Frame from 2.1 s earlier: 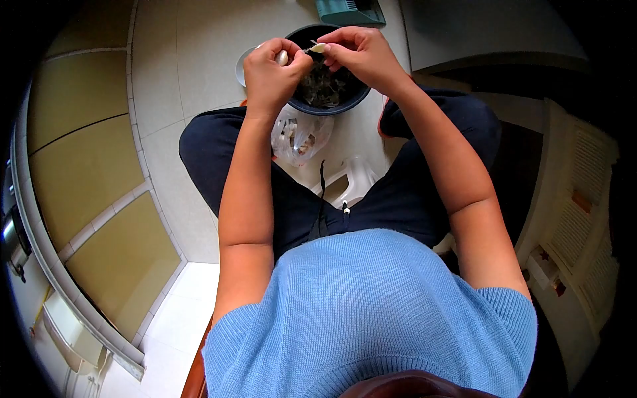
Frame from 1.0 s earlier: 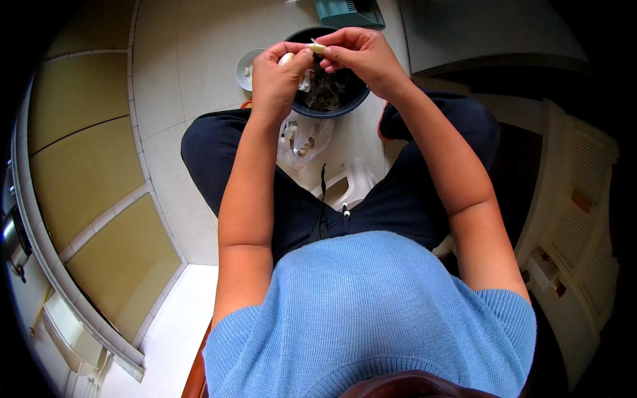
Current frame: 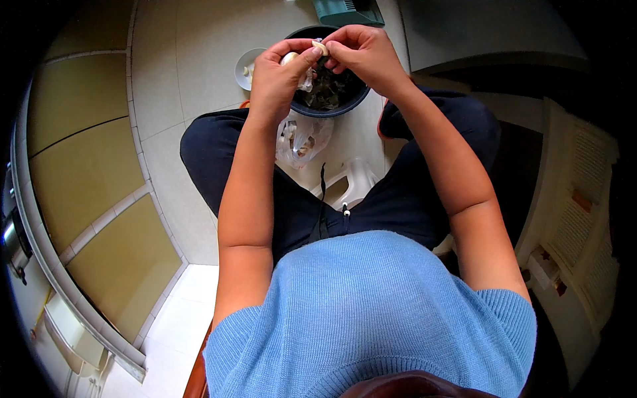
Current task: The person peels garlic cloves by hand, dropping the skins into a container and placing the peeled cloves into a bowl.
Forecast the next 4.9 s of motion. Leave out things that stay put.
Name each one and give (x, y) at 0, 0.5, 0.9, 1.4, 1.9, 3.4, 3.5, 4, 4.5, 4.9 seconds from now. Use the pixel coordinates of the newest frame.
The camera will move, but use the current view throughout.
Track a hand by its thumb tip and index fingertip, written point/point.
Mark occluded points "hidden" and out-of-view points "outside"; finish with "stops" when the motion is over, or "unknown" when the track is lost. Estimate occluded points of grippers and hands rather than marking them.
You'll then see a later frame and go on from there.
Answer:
left hand: (318, 49)/(316, 45) (320, 56)/(319, 52) (319, 56)/(317, 53) (319, 59)/(316, 54) (319, 61)/(317, 55) (317, 55)/(316, 52) (319, 59)/(317, 53) (321, 63)/(321, 56) (315, 54)/(316, 46) (323, 61)/(322, 53)
right hand: (327, 44)/(322, 44) (325, 53)/(324, 54) (322, 55)/(320, 56) (324, 52)/(320, 53) (324, 57)/(323, 60) (325, 56)/(323, 56) (326, 57)/(326, 57) (326, 59)/(329, 59) (328, 56)/(326, 53) (330, 59)/(336, 57)

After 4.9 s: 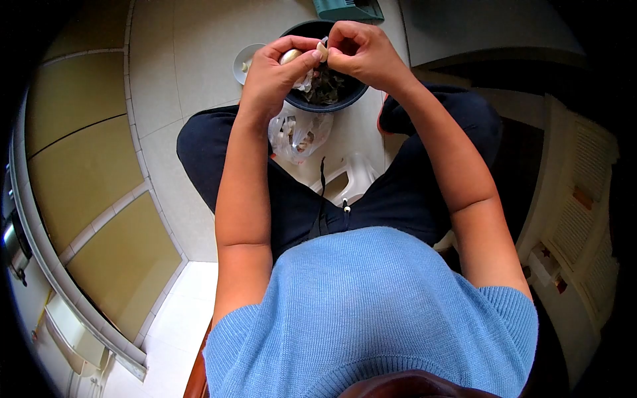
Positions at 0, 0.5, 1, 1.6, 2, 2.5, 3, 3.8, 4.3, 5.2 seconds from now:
right hand: (330, 53)/(335, 51) (333, 44)/(335, 44) (331, 43)/(328, 43) (331, 41)/(328, 44) (331, 36)/(329, 41) (331, 47)/(331, 48) stops

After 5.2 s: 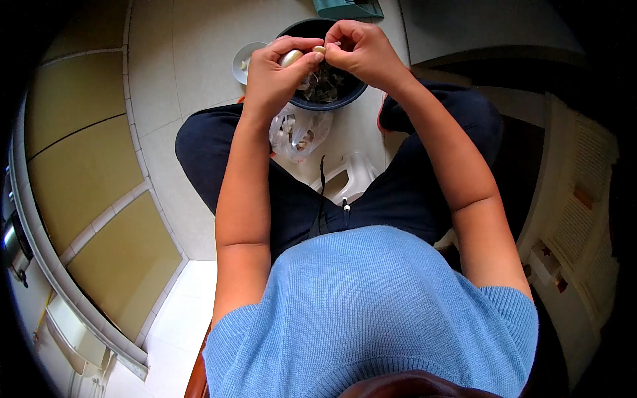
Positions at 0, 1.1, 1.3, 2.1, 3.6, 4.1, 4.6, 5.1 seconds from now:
garlic clove: (320, 50) (307, 35) (285, 27) (301, 30) (310, 36) (314, 33) (311, 39) (311, 37)
partial garlic bulb: (293, 62) (284, 60) (276, 58) (295, 65) (287, 54) (289, 54) (286, 56) (283, 52)
left hand: (321, 56)/(321, 47) (306, 44)/(307, 31) (288, 34)/(291, 28) (293, 33)/(305, 34) (303, 37)/(300, 28) (308, 37)/(309, 38) (308, 44)/(308, 44) (311, 39)/(308, 42)
right hand: (326, 49)/(330, 49) (329, 35)/(328, 38) (327, 38)/(327, 39) (327, 38)/(318, 34) (320, 36)/(308, 36) (321, 34)/(312, 34) (317, 42)/(310, 41) (318, 40)/(309, 38)

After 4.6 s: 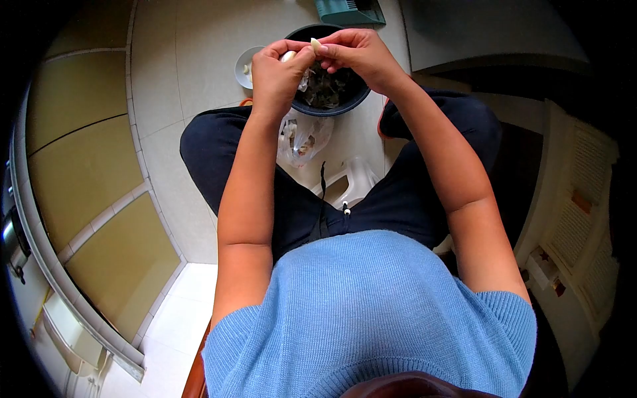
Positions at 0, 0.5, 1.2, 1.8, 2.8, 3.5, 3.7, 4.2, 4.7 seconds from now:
garlic clove: (317, 45) (316, 43) (316, 44) (323, 41) (335, 30) (248, 80) (253, 78) hidden hidden
partial garlic bulb: (291, 61) (288, 57) (287, 56) (287, 55) (300, 55) (246, 97) (259, 94) (253, 74) (280, 51)
left hand: (313, 49)/(313, 50) (316, 44)/(313, 48) (311, 44)/(308, 46) (311, 42)/(308, 45) (320, 47)/(318, 43) (249, 80)/(247, 84) (258, 79)/(257, 83) (235, 62)/(251, 62) (244, 4)/(290, 9)
right hand: (323, 48)/(315, 47) (323, 46)/(314, 44) (325, 45)/(314, 42) (324, 43)/(313, 39) (339, 32)/(331, 24) (312, 52)/(310, 55) (313, 61)/(310, 65) (306, 58)/(303, 62) (315, 37)/(308, 33)

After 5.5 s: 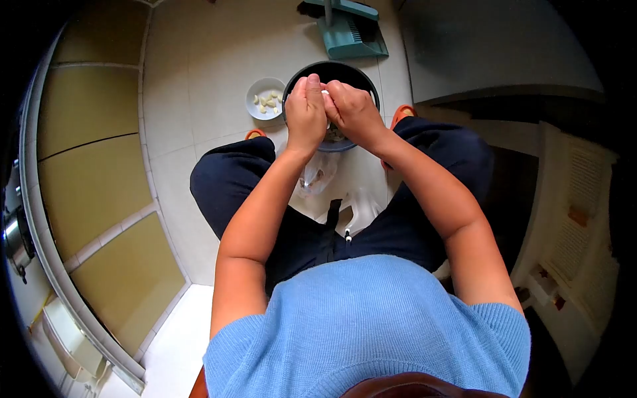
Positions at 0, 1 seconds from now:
right hand: (324, 97)/(330, 93) (340, 72)/(331, 86)

